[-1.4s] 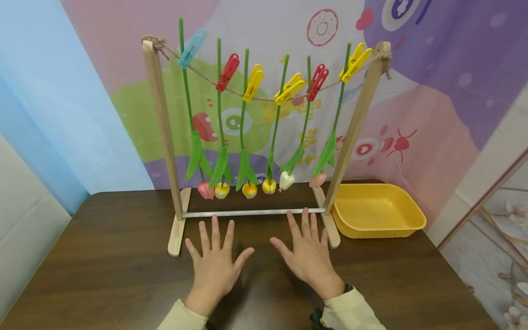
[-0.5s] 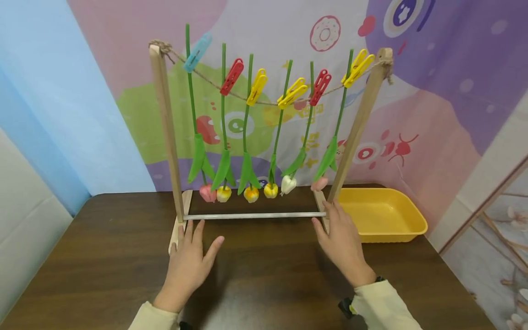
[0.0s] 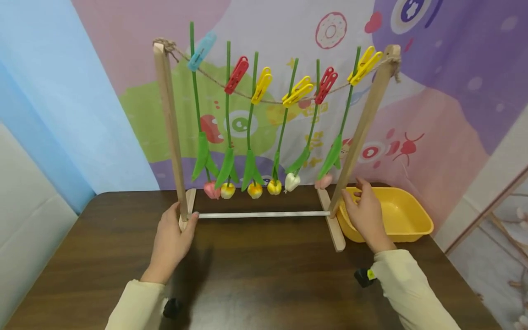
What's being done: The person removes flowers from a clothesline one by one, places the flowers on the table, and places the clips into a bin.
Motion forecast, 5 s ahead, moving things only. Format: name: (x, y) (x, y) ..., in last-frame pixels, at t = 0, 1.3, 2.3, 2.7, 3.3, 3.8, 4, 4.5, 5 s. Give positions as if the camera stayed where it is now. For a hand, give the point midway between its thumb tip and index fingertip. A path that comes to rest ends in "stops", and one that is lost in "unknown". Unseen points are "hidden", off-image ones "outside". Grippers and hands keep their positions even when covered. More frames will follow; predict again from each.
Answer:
left hand: (189, 205) (189, 191) (187, 194) (187, 198) (187, 196) (187, 196) (187, 192) stops
right hand: (343, 183) (337, 170) stops

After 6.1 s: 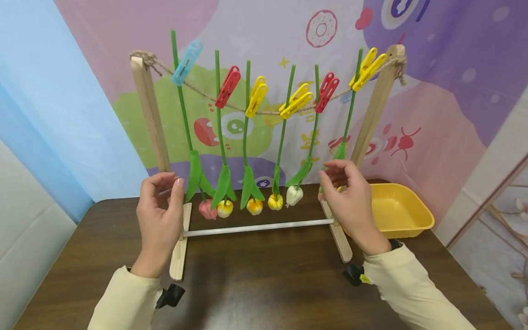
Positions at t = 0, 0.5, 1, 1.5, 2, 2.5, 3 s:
left hand: (180, 178) (185, 167) (187, 149) (189, 136) (191, 129) (190, 121) (192, 115)
right hand: (318, 169) (287, 170) (249, 163) (218, 140) (206, 119) (200, 92) (200, 80)

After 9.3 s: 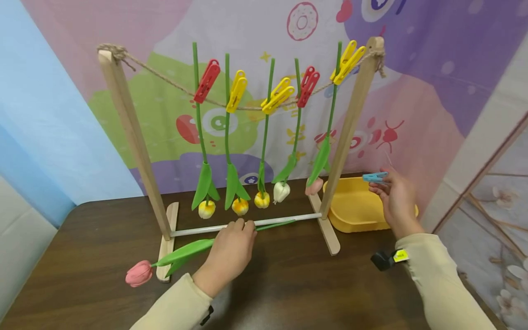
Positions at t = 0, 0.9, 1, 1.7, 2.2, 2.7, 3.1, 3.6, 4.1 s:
pink tulip: (210, 243) (219, 253) (219, 255) (221, 256) (227, 260) stops
light blue clothespin: (375, 177) (368, 195) (369, 197) (357, 199) (346, 206) (343, 209) stops
left hand: (251, 229) (254, 241) (254, 243) (255, 246) (260, 252) stops
right hand: (373, 170) (368, 189) (367, 191) (353, 197) (342, 205) (338, 209) stops

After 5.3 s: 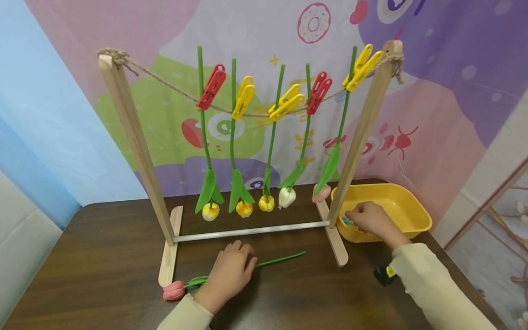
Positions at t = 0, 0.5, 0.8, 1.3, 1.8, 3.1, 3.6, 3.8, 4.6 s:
left hand: (252, 254) (242, 252) (237, 252) (227, 248) (219, 242) (203, 220) (202, 207) (202, 201) (203, 176)
right hand: (343, 216) (329, 223) (317, 226) (297, 230) (284, 231) (260, 203) (255, 190) (254, 186) (250, 167)

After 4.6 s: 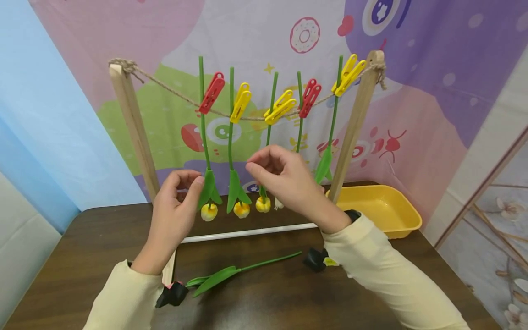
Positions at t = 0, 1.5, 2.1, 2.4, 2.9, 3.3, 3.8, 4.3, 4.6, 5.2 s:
yellow and white tulip: (208, 169) (210, 172) (212, 173) (210, 172) (211, 172) (210, 172) (207, 168) (200, 166) (198, 166) (193, 170)
left hand: (203, 176) (214, 151) (216, 150) (215, 150) (215, 151) (215, 150) (212, 151) (207, 144) (207, 142) (202, 145)
right hand: (247, 167) (233, 115) (226, 100) (230, 102) (219, 92) (212, 84) (211, 89) (211, 96) (212, 97) (221, 86)

